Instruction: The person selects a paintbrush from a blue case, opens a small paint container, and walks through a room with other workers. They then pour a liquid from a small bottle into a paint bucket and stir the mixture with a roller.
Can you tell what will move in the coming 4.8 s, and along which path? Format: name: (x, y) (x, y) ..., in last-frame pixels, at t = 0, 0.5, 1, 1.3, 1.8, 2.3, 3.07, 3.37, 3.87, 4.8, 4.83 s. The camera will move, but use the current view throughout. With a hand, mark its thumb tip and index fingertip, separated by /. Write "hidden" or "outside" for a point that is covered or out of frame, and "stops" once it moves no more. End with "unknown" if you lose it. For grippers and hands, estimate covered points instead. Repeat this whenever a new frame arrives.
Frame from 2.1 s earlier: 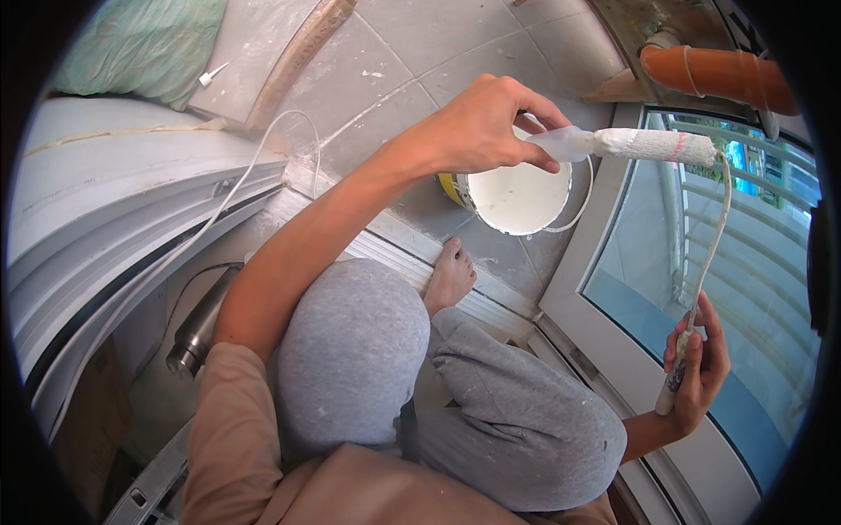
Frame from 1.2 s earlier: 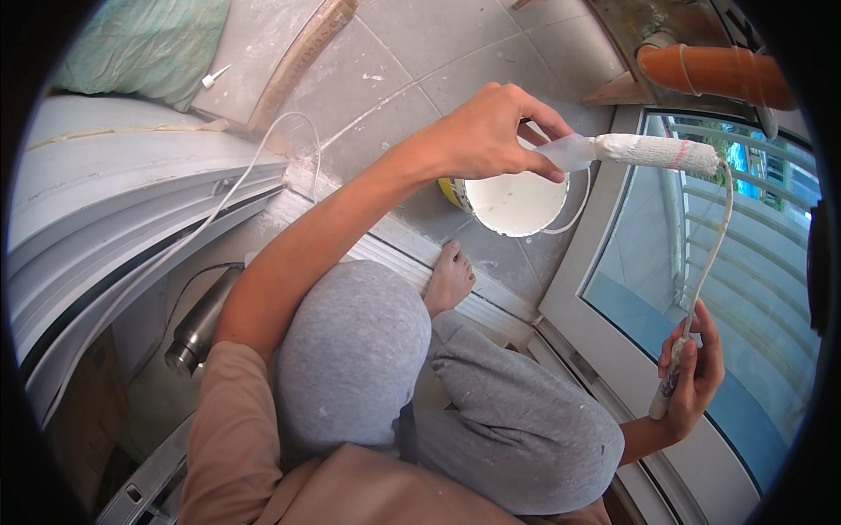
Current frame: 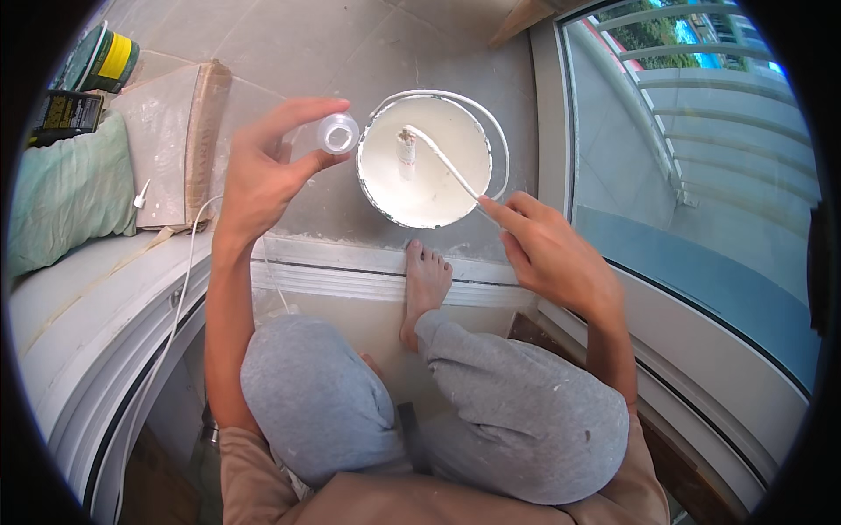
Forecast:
small translucent plastic bottle: (328, 135) (338, 145) (324, 151) (335, 136) (357, 129) (400, 122) (446, 130) (455, 130) (460, 129) stops
small white paint roller with wire handle: (449, 165) (422, 160) (423, 171) (477, 136) (591, 144) (654, 148) (676, 143) (684, 142) (700, 142) (704, 135) (703, 132)
left hand: (340, 160)/(350, 107) (336, 173)/(347, 124) (330, 177)/(338, 128) (338, 164)/(334, 122) (364, 147)/(362, 107) (384, 137)/(398, 105) (442, 155)/(454, 113) (449, 157)/(462, 117) stops
right hand: (514, 243)/(492, 205) (467, 224)/(447, 201) (468, 215)/(452, 198) (545, 214)/(517, 187) (643, 252)/(618, 204) (693, 267)/(676, 214) (704, 275)/(693, 218) (707, 276)/(698, 221) (717, 286)/(712, 230) (722, 284)/(717, 225) (721, 282)/(716, 224)

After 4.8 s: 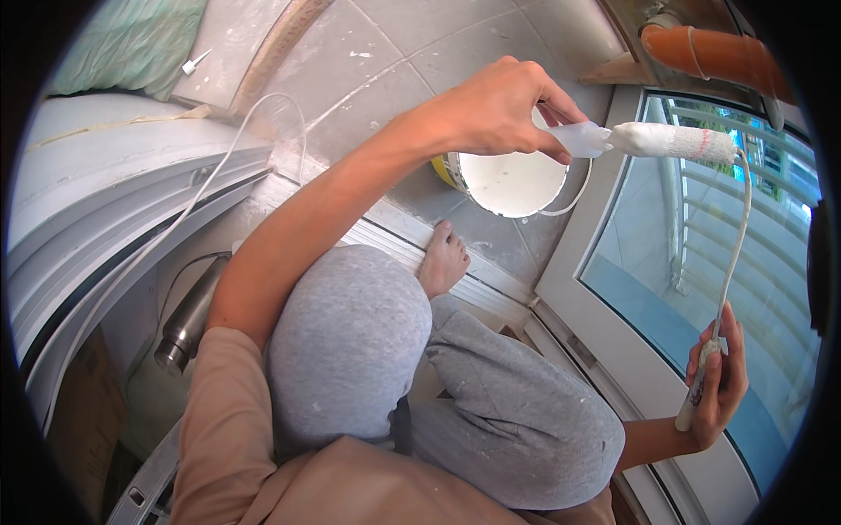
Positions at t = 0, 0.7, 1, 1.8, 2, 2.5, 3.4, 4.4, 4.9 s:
small white paint roller with wire handle: (742, 232) (744, 229) (751, 234) (756, 234) (755, 230) (756, 231) (763, 234) (753, 231) (762, 237)

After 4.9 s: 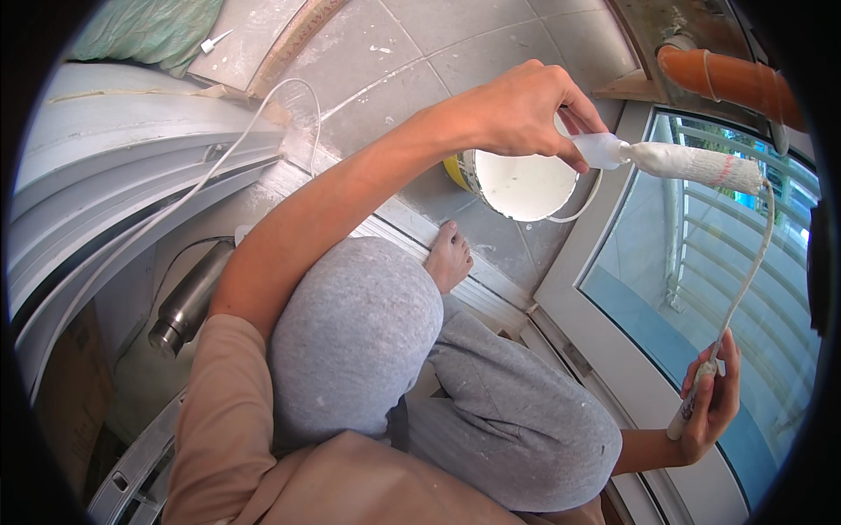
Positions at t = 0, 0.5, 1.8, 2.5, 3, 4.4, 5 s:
small translucent plastic bottle: (595, 150) (597, 151) (591, 144) (587, 131) (585, 138) (504, 94) (502, 89)
small white paint roller with wire handle: (762, 256) (763, 257) (760, 244) (764, 241) (770, 260) (509, 155) (596, 166)
left hand: (580, 172)/(598, 142) (577, 170)/(599, 142) (579, 172)/(593, 137) (570, 155)/(586, 123) (568, 156)/(589, 129) (496, 124)/(508, 88) (495, 117)/(509, 79)
right hand: (709, 371)/(726, 330) (711, 372)/(728, 329) (713, 362)/(729, 321) (718, 363)/(734, 318) (718, 377)/(734, 336) (511, 232)/(514, 215) (611, 273)/(605, 231)

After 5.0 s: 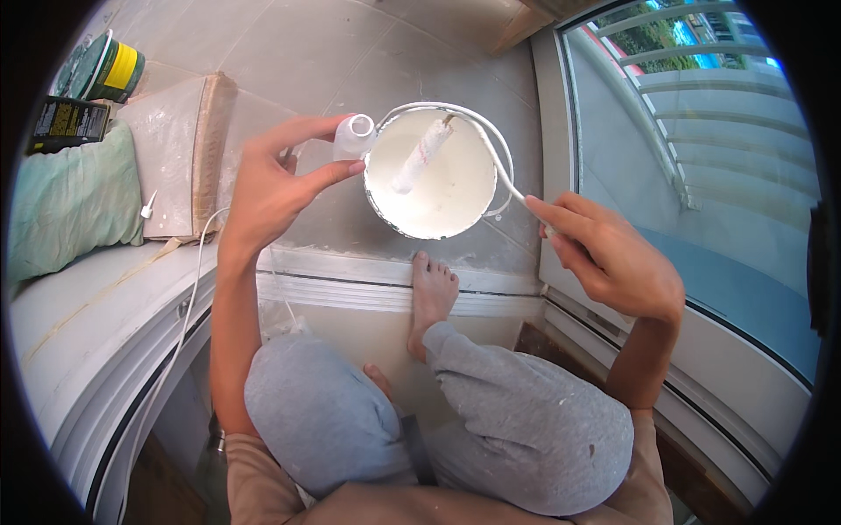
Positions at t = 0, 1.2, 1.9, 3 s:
small translucent plastic bottle: (350, 139) (422, 136) (440, 136) (443, 136)
small white paint roller with wire handle: (489, 144) (673, 142) (674, 128) (676, 124)
left hand: (357, 170)/(352, 125) (411, 155)/(421, 117) (436, 163)/(442, 120) (443, 164)/(445, 120)
right hand: (562, 244)/(533, 204) (715, 285)/(700, 226) (717, 278)/(705, 214) (720, 278)/(707, 215)

